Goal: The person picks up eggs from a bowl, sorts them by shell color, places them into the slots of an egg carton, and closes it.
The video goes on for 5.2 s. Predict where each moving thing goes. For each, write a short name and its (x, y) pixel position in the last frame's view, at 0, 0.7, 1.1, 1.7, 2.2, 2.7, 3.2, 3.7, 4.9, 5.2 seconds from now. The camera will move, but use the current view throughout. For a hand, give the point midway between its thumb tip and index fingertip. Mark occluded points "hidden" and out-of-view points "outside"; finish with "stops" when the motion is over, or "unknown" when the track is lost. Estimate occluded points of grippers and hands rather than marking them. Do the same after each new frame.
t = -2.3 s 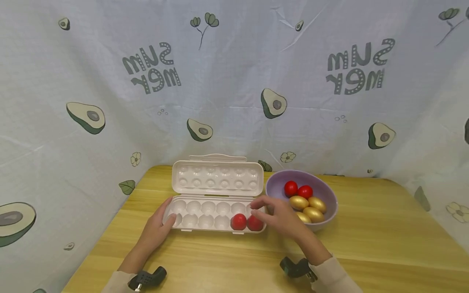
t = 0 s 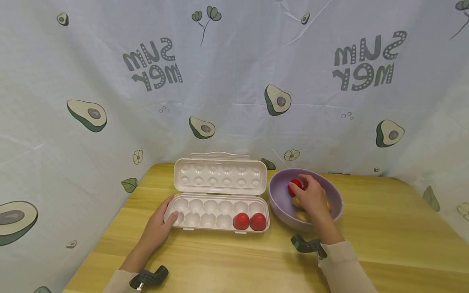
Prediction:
red egg: (295, 186) (293, 187) (287, 188) (277, 195) (278, 198) (279, 198) (277, 197) (277, 195) (277, 187) (274, 185)
right hand: (305, 181) (300, 186) (296, 188) (289, 196) (285, 200) (286, 201) (286, 200) (285, 199) (284, 187) (281, 187)

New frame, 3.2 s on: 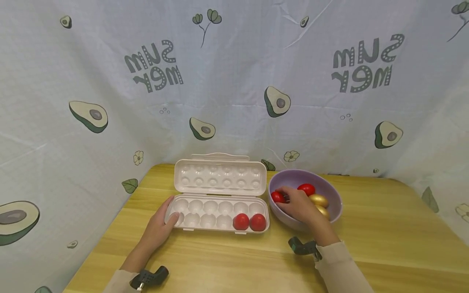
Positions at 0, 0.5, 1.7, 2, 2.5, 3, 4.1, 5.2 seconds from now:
red egg: (277, 197) (277, 195) (277, 187) (274, 185) (263, 189) (253, 194) (242, 203) (236, 207)
right hand: (286, 200) (285, 199) (283, 187) (281, 187) (270, 190) (260, 195) (248, 205) (242, 210)

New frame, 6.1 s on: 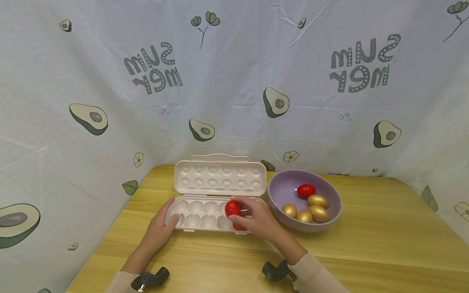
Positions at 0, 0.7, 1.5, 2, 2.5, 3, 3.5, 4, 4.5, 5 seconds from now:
red egg: (233, 209) (232, 209) (229, 211) (229, 212) (229, 213) (228, 216) (224, 221) stops
right hand: (239, 211) (238, 211) (235, 214) (235, 216) (235, 217) (234, 220) (236, 222) (238, 219) (252, 203) (277, 187)

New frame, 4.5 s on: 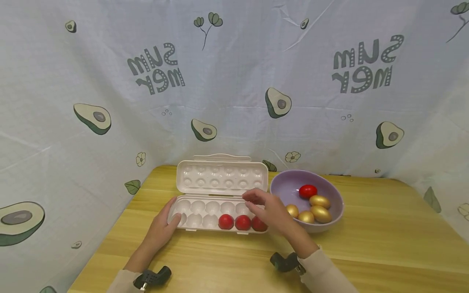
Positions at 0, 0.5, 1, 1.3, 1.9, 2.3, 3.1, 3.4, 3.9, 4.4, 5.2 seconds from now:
red egg: (308, 191) (308, 191) (308, 191) (308, 191) (305, 191) (305, 192) (299, 196) (297, 198) stops
right hand: (253, 203) (279, 187) (298, 184) (304, 184) (308, 187) (310, 187) (303, 194) (301, 198) stops

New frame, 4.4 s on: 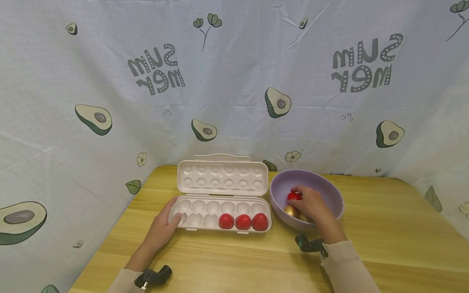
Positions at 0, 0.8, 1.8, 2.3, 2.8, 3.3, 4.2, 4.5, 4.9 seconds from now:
red egg: (294, 197) (293, 197) (293, 192) (289, 186) (284, 184) (276, 185) (270, 185) stops
right hand: (300, 198) (300, 199) (300, 193) (295, 186) (291, 184) (283, 184) (276, 185) stops

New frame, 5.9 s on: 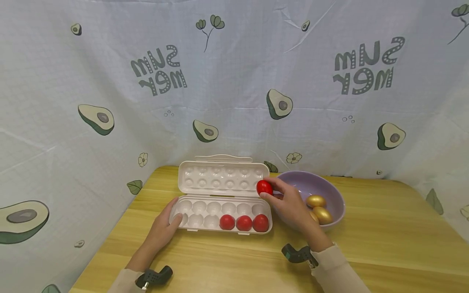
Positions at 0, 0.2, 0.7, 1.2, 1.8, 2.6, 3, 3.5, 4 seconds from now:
red egg: (265, 188) (263, 189) (262, 191) (261, 192) (260, 191) (252, 195) (245, 198) (236, 196) (222, 196)
right hand: (270, 188) (270, 189) (269, 191) (267, 192) (266, 191) (256, 195) (251, 198) (242, 197) (227, 196)

